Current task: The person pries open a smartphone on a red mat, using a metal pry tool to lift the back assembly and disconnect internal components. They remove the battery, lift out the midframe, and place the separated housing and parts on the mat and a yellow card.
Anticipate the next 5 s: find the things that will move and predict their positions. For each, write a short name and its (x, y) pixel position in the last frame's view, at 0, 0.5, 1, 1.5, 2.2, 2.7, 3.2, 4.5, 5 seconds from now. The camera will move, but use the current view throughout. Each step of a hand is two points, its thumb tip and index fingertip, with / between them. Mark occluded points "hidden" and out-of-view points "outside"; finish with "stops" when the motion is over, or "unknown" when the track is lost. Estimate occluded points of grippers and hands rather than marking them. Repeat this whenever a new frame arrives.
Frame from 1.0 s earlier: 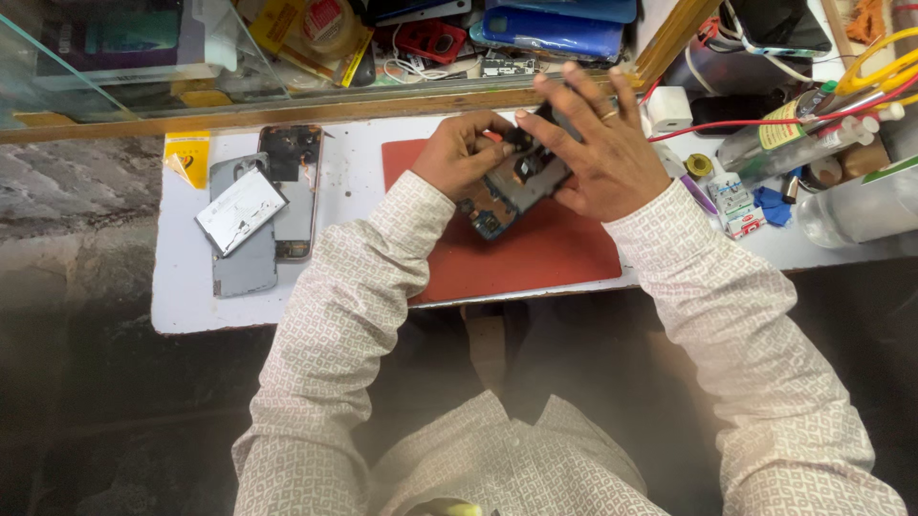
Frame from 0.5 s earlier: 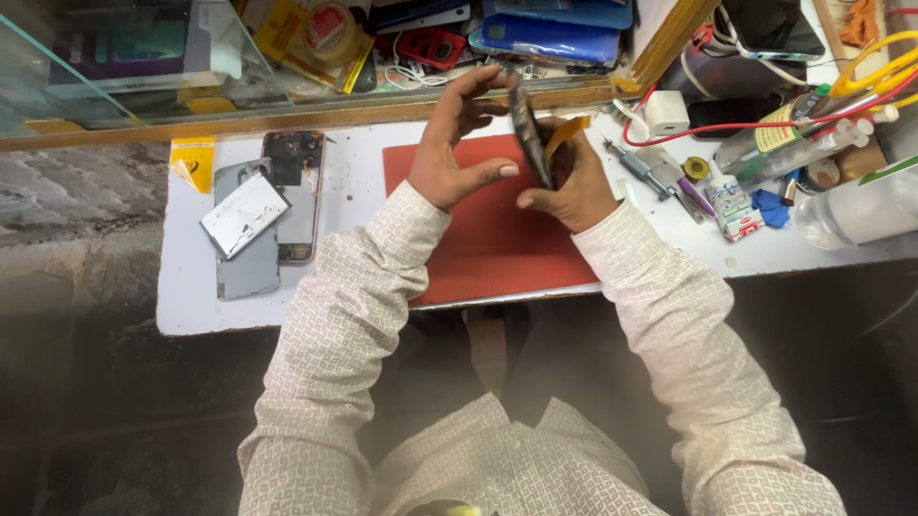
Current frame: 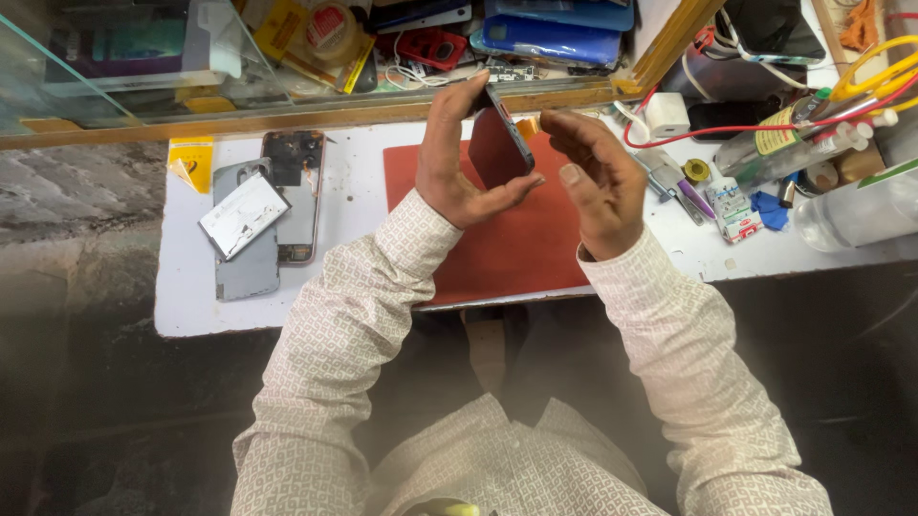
black smartphone midframe: (503, 140) (473, 139) (472, 141) (479, 120) (496, 131) (498, 132) (498, 132) (499, 133) (507, 130)
yellow-backed phone screen with flex cable: (496, 146) (473, 144) (472, 145) (479, 121) (496, 132) (498, 133) (498, 135) (499, 136) (506, 133)
small flat metal pry tool: (626, 194) (626, 194) hidden hidden (580, 134) (569, 142) (539, 80) (519, 81) (515, 84)
left hand: (536, 180)/(481, 75) (520, 155)/(441, 66) (498, 120)/(456, 84) (487, 71)/(476, 50) (501, 100)/(488, 73) (503, 104)/(491, 74) (505, 106)/(491, 77) (505, 107)/(493, 80) (539, 140)/(491, 77)
right hand: (559, 168)/(561, 116) (670, 143)/(673, 131) (610, 217)/(619, 192) (626, 293)/(625, 263) (602, 139)/(601, 116) (570, 163)/(568, 129) (541, 85)/(539, 73) (526, 82)/(533, 73) (522, 83)/(529, 75)

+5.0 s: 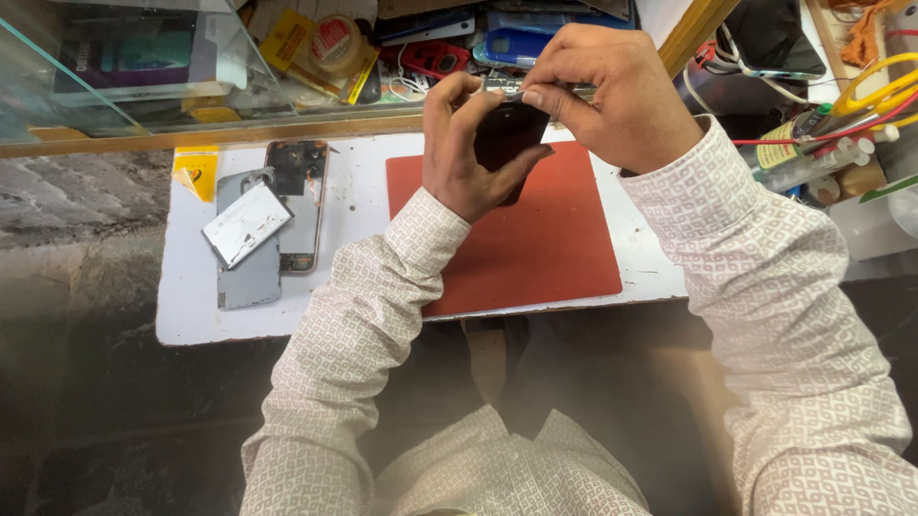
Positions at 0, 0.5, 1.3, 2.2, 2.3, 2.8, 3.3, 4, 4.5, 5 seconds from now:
black smartphone midframe: (509, 140) (506, 134) (521, 116) (613, 94) (604, 108) (569, 188) stops
yellow-backed phone screen with flex cable: (508, 143) (504, 139) (463, 238) (438, 220) (437, 217) (420, 192) (411, 178) (443, 217) (433, 227) (454, 229)
small flat metal pry tool: (516, 96) (520, 77) (583, 60) (653, 106) (629, 139) (550, 250) (584, 224) (532, 209) (475, 161) (550, 178)
left hand: (541, 151)/(493, 89) (525, 137)/(492, 88) (454, 288)/(425, 244) (404, 250)/(395, 216) (395, 247)/(386, 212) (367, 215)/(362, 192) (330, 175)/(323, 152) (389, 191)/(383, 180) (434, 216)/(415, 194) (436, 344)/(430, 331)
right hand: (524, 95)/(531, 86) (530, 77)/(533, 69) (575, 60)/(578, 60) (661, 97)/(659, 79) (622, 119)/(627, 122) (558, 241)/(556, 241) (567, 230)/(574, 219) (525, 212)/(517, 210) (471, 160)/(463, 162) (553, 181)/(550, 171)

